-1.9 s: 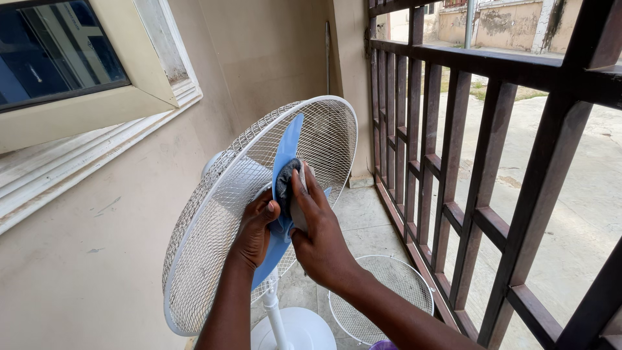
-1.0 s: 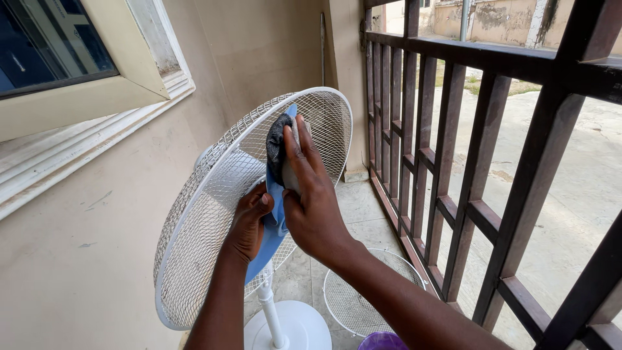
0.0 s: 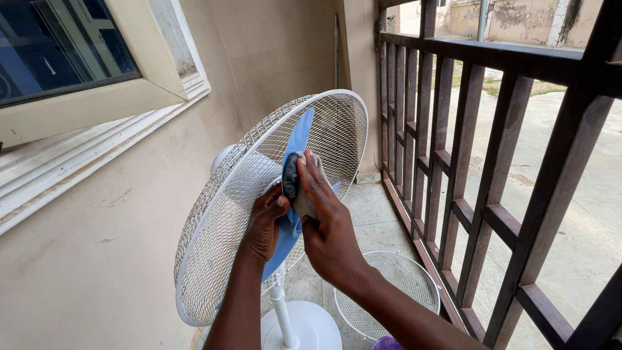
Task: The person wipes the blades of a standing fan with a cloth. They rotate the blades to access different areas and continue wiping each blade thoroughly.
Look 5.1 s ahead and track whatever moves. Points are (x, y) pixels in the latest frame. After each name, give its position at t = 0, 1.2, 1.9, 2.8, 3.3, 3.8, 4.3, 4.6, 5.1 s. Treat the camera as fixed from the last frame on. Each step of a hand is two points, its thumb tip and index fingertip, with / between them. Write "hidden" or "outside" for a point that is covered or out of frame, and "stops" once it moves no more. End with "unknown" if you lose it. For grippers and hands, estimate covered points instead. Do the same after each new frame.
grey and white cloth: (295, 181) (296, 218) (299, 219) (293, 206) (300, 200) (300, 194) (309, 233) (320, 196) (312, 208)
blue three-blade fan rotor: (291, 211) (289, 193) (288, 194) (286, 196) (289, 200) (290, 204) (293, 205) (292, 204) (287, 204)
left hand: (285, 199)/(298, 180) (279, 205)/(303, 182) (278, 204)/(300, 180) (279, 201)/(296, 183) (283, 199)/(298, 187) (283, 199)/(296, 183) (277, 204)/(300, 181) (282, 203)/(298, 183) (276, 209)/(301, 182)
right hand: (314, 221)/(300, 160) (318, 245)/(294, 194) (315, 231)/(295, 183) (299, 219)/(302, 188) (301, 203)/(311, 183) (306, 196)/(306, 176) (314, 237)/(298, 228) (326, 204)/(316, 184) (308, 248)/(289, 239)

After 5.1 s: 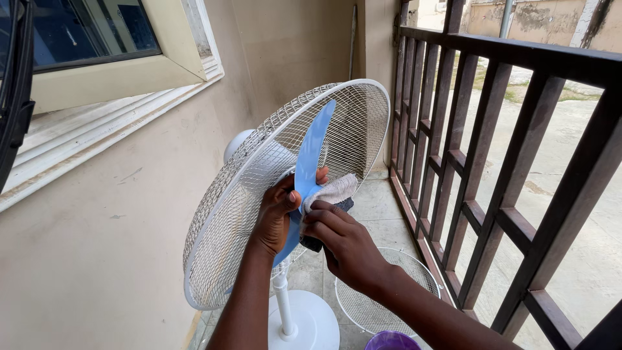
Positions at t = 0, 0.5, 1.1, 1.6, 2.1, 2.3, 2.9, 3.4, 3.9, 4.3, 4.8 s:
grey and white cloth: (329, 199) (347, 202) (313, 214) (320, 213) (321, 202) (309, 208) (317, 203) (350, 195) (334, 201) stops
blue three-blade fan rotor: (305, 193) (309, 196) (302, 195) (305, 194) (305, 196) (299, 197) (305, 195) (311, 199) stops
right hand: (322, 239)/(305, 229) (356, 208)/(354, 188) (322, 213)/(322, 192) (330, 212)/(330, 198) (329, 198)/(331, 184) (313, 219)/(312, 186) (319, 199)/(321, 185) (365, 180)/(358, 165) (329, 204)/(326, 179) (332, 205)/(322, 183) (330, 199)/(329, 187)

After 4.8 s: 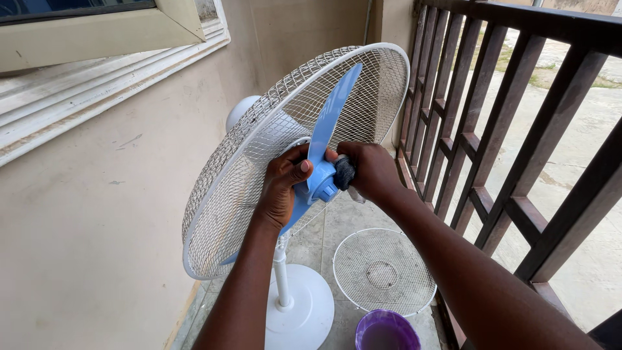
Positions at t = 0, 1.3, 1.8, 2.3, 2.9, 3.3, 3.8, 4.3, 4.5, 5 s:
grey and white cloth: (345, 174) (355, 172) (357, 176) (343, 177) (351, 173) (356, 174) (370, 193) (369, 217) (363, 227) (346, 187)
blue three-blade fan rotor: (321, 174) (323, 176) (319, 176) (319, 176) (322, 174) (323, 176) (321, 184) (316, 189) (316, 188) (316, 180)
left hand: (310, 166)/(330, 155) (310, 166)/(330, 154) (305, 161)/(329, 159) (305, 163)/(327, 156) (305, 163)/(330, 157) (305, 164)/(330, 158) (298, 167)/(331, 161) (292, 167)/(327, 159) (289, 173)/(324, 159) (295, 169)/(322, 154)
right hand: (336, 173)/(336, 161) (351, 170)/(349, 161) (358, 173)/(352, 159) (337, 183)/(329, 163) (340, 175)/(337, 167) (347, 177)/(344, 169) (362, 184)/(361, 177) (366, 198)/(359, 202) (361, 219)/(355, 215) (345, 180)/(345, 162)

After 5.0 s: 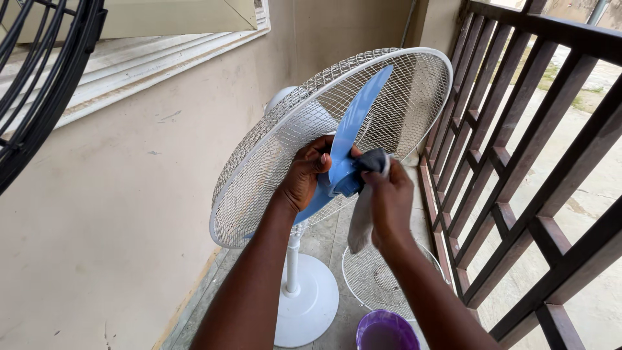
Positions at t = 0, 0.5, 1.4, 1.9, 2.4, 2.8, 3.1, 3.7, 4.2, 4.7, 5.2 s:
grey and white cloth: (367, 183) (330, 179) (354, 155) (343, 177) (355, 162) (341, 178) (348, 173) (347, 180) (340, 184) (339, 187) (337, 160)
blue three-blade fan rotor: (342, 171) (331, 164) (336, 167) (329, 166) (335, 171) (327, 167) (329, 170) (330, 170) (330, 166) (332, 166) (327, 161)
left hand: (326, 157)/(350, 147) (319, 157)/(342, 147) (324, 158)/(340, 143) (318, 158)/(345, 140) (321, 160)/(344, 142) (316, 158)/(339, 139) (319, 160)/(344, 142) (319, 160)/(344, 143) (318, 161)/(344, 144) (320, 160)/(344, 146) (320, 155)/(335, 146)
right hand: (368, 176)/(370, 159) (338, 189)/(339, 161) (358, 152)/(368, 135) (340, 198)/(333, 185) (368, 167)/(365, 155) (344, 203)/(331, 188) (360, 181)/(358, 168) (353, 187)/(353, 173) (347, 198)/(341, 187) (350, 197)/(344, 184) (339, 177)/(332, 161)

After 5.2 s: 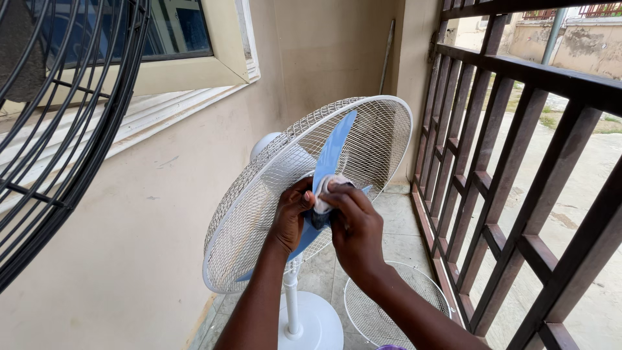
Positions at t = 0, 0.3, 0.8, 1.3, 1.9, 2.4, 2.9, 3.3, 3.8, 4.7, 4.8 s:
grey and white cloth: (327, 196) (334, 192) (326, 205) (326, 209) (328, 206) (328, 196) (334, 228) (345, 213) (368, 218) (354, 215) (366, 218)
right hand: (330, 212)/(322, 198) (348, 203)/(338, 184) (336, 221)/(324, 203) (333, 220)/(325, 202) (334, 221)/(326, 202) (343, 205)/(332, 187) (344, 257)/(323, 247) (357, 219)/(344, 216) (383, 216)/(373, 197) (364, 211)/(363, 196) (376, 205)/(375, 193)

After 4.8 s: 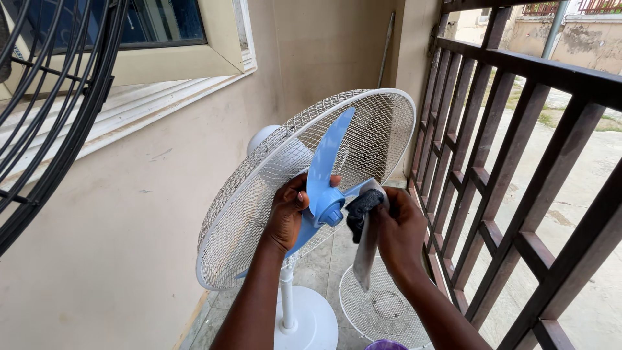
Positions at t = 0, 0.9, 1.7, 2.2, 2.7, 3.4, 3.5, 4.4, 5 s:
grey and white cloth: (364, 216) (339, 193) (356, 210) (333, 199) (349, 184) (353, 172) (361, 146) (340, 150) (346, 192)
blue three-blade fan rotor: (324, 199) (318, 197) (323, 200) (319, 195) (319, 197) (317, 201) (317, 200) (309, 193) (324, 188)
left hand: (304, 195)/(328, 172) (308, 197)/(329, 174) (306, 197)/(326, 176) (311, 193)/(332, 178) (306, 196)/(322, 177) (302, 197)/(314, 174) (303, 197)/(316, 173) (302, 193)/(314, 171) (321, 188)/(331, 177)
right hand: (375, 203)/(375, 191) (335, 217)/(337, 200) (352, 217)/(352, 216) (322, 208)/(339, 197) (349, 164)/(353, 156) (344, 183)/(356, 173) (349, 160)/(367, 145) (316, 187)/(320, 167) (329, 234)/(329, 213)

